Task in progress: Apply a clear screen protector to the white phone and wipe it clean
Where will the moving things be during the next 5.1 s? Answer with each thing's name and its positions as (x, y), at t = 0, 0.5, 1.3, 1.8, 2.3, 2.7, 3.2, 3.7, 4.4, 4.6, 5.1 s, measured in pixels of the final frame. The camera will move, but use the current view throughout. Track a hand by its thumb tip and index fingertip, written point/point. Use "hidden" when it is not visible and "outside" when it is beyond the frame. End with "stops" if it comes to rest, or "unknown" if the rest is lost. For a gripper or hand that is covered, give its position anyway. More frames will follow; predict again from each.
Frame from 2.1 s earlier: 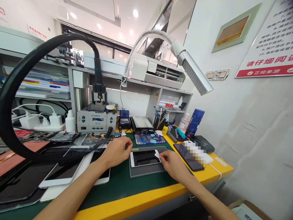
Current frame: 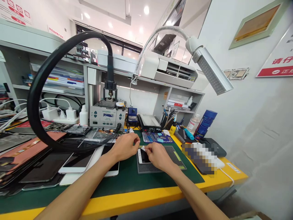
small white cleaning wipe: (143, 148) (140, 155) (149, 147) (138, 151) (146, 165) (161, 149) (145, 156) (151, 160) (133, 184) (142, 171) (145, 155)
right hand: (148, 150)/(145, 155) (147, 155)/(142, 159) (154, 148)/(151, 149) (144, 150)/(139, 154) (153, 161)/(148, 167) (165, 150)/(163, 151) (151, 157)/(147, 159) (156, 162)/(154, 164) (142, 181)/(135, 187) (150, 171)/(145, 174) (151, 156)/(145, 156)

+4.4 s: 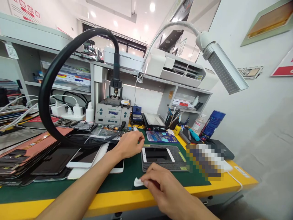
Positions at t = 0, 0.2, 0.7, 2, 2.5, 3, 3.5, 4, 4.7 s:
small white cleaning wipe: (138, 182) (147, 170) (150, 154) (155, 160) (147, 159) (157, 148) (156, 148) (155, 149) (143, 154)
right hand: (147, 179)/(140, 185) (155, 170)/(150, 173) (156, 155)/(150, 154) (160, 158)/(155, 160) (154, 161)/(148, 164) (162, 151)/(157, 150) unknown

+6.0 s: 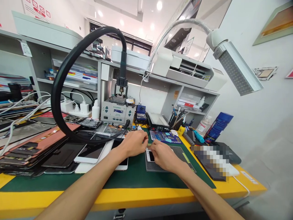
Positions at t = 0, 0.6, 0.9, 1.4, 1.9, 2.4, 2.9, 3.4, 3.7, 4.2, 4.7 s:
small white cleaning wipe: (147, 149) (152, 166) (156, 148) (152, 155) (182, 158) (170, 157) (145, 160) (178, 147) (174, 147) (171, 151) (173, 158)
right hand: (154, 151)/(152, 155) (161, 164)/(155, 170) (162, 149)/(157, 151) (158, 155)/(152, 157) (185, 159)/(181, 158) (175, 163)/(170, 157) (152, 175)/(145, 166) (180, 151)/(176, 150) (179, 150)/(174, 149) (178, 153)/(174, 158) (178, 163)/(173, 161)

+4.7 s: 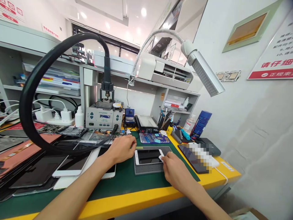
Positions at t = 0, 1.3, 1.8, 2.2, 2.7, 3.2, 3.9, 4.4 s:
small white cleaning wipe: (161, 158) (159, 150) (132, 170) (156, 151) (144, 143) (142, 141) (149, 144) (148, 145)
left hand: (135, 144)/(134, 147) (135, 143)/(135, 146) (133, 143)/(134, 146) (141, 140)/(140, 146) (145, 143)/(144, 147) (141, 142)/(142, 143) (149, 139)/(148, 145) (148, 140)/(147, 143)
right hand: (166, 162)/(161, 161) (164, 152)/(160, 154) (140, 179)/(134, 176) (157, 151)/(154, 152) (147, 144)/(144, 145) (144, 144)/(141, 144) (149, 143)/(148, 143) (148, 145)/(146, 144)

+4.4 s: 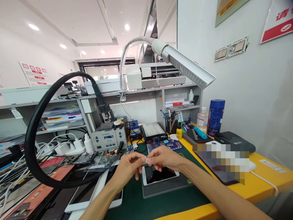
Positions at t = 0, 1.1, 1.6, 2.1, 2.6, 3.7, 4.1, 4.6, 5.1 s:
small white cleaning wipe: (149, 161) (168, 154) (168, 158) (167, 159) (166, 158) (146, 175) (173, 167) (151, 170) (167, 159)
left hand: (147, 157)/(148, 159) (144, 155)/(144, 157) (138, 153)/(139, 154) (140, 160)/(140, 163) (140, 162)/(141, 166) (137, 158)/(139, 162) stops
right hand: (148, 162)/(148, 159) (169, 154)/(170, 158) (173, 159)/(171, 163) (174, 160)/(172, 164) (173, 160)/(171, 164) (145, 171)/(147, 176) (176, 167)/(178, 173) (155, 176)/(152, 178) (169, 158)/(170, 164)

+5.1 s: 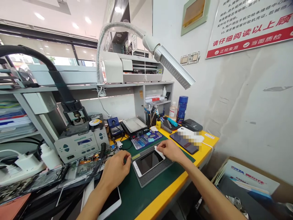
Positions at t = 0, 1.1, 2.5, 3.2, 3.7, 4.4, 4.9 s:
small white cleaning wipe: (156, 148) (131, 163) (140, 157) (159, 152) (144, 162) (153, 150) (135, 188)
right hand: (157, 147)/(159, 152) (137, 163)/(137, 168) (145, 155)/(144, 160) (162, 152)/(161, 155) (150, 165)/(146, 166) (157, 150)/(154, 153) (144, 186)/(138, 190)

